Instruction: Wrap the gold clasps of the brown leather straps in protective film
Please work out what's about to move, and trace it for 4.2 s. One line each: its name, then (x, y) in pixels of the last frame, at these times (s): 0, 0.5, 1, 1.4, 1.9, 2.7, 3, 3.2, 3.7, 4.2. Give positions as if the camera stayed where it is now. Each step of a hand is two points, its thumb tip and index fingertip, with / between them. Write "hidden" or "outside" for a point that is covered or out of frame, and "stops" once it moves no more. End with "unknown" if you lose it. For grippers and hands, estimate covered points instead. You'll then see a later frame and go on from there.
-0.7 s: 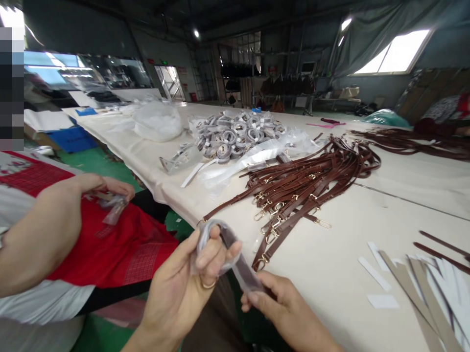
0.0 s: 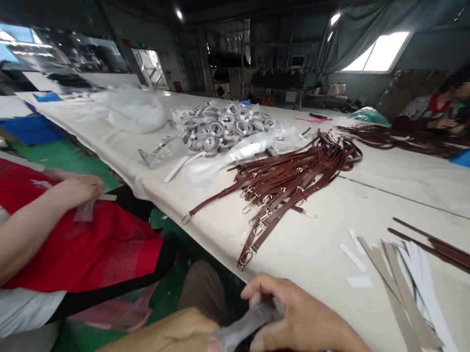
film-wrapped brown strap: (246, 325) (215, 279) (217, 246) (237, 245) (245, 270) (242, 291) (247, 285) (261, 282) (296, 252) (293, 253)
right hand: outside/(243, 305) (232, 282)/(221, 274) (237, 262)/(239, 277) (240, 269)/(244, 285) (262, 315)/(259, 302) (268, 261)/(262, 276) (254, 294)/(250, 283) (272, 275)/(271, 282) (300, 251)/(299, 253) (314, 272)/(300, 261)

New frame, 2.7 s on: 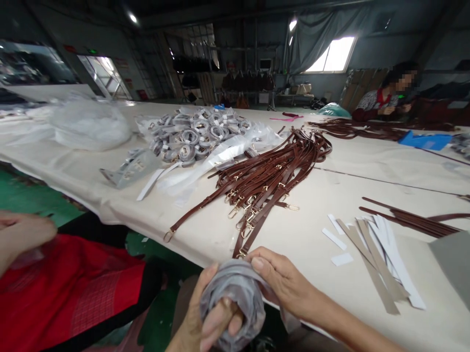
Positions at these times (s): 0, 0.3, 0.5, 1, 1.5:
film-wrapped brown strap: (234, 298) (238, 291) (253, 284) (284, 247) (282, 248)
left hand: (218, 265)/(219, 312) (224, 260)/(214, 307) (239, 251)/(241, 293) (286, 250)/(289, 237) (281, 264)/(290, 250)
right hand: (255, 261)/(253, 278) (244, 297)/(242, 288) (262, 275)/(263, 281) (288, 245)/(288, 247) (303, 262)/(290, 254)

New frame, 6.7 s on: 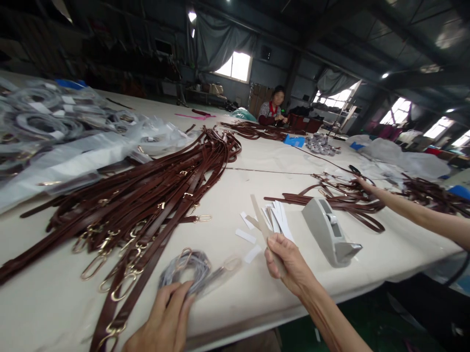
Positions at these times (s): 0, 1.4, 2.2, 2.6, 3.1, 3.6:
film-wrapped brown strap: (188, 273) (196, 282) (198, 282) (186, 292) (188, 290) (179, 302)
tan and white paper strip: (264, 229) (162, 261) (195, 274) (197, 277) (214, 314) (196, 339)
left hand: (184, 296)/(189, 283) (180, 293)/(181, 303) (192, 298)/(193, 307) (195, 309)/(194, 317) (196, 293)/(197, 301) (181, 290)/(186, 302)
right hand: (271, 238)/(275, 250) (191, 294)/(199, 309) (208, 294)/(202, 305) (202, 298)/(207, 298) (201, 291)/(192, 304) (206, 293)/(180, 297)

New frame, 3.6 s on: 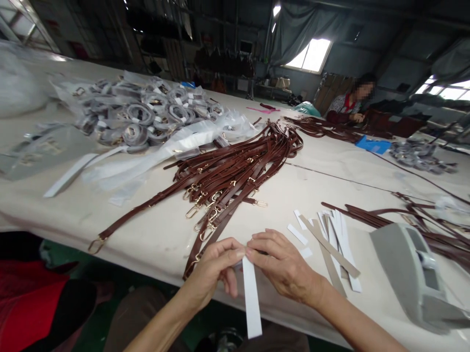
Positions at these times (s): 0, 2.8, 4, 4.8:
film-wrapped brown strap: (241, 258) hidden (277, 254) (276, 260)
tan and white paper strip: (251, 293) hidden (270, 264) (269, 264)
right hand: (261, 263)/(243, 255) (371, 301)/(366, 316) (276, 270)/(274, 281) (302, 289)/(304, 300)

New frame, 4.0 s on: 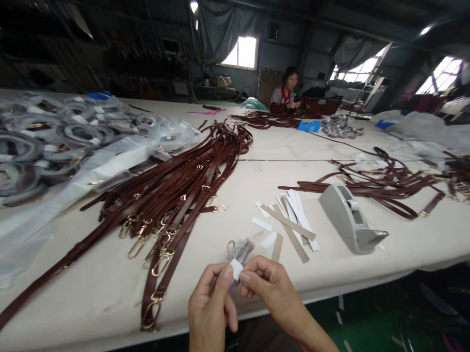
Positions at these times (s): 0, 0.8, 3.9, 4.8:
brown leather strap with gold clasps: hidden hidden (204, 197) (200, 223)
left hand: (232, 268)/(231, 275) (229, 266)/(231, 280) (179, 244)/(181, 251) (171, 302)/(182, 287)
right hand: (239, 274)/(243, 284) (265, 279)/(268, 289) unknown

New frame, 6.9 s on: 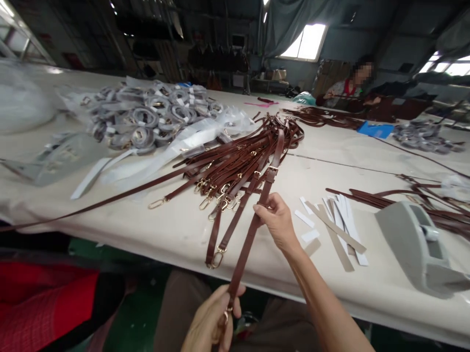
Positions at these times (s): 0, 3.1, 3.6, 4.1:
brown leather strap with gold clasps: (269, 181) (277, 187) (275, 190) (242, 207)
right hand: (253, 206)/(263, 206) (260, 209)/(255, 218) (260, 209)/(257, 215) (198, 291)/(200, 274)

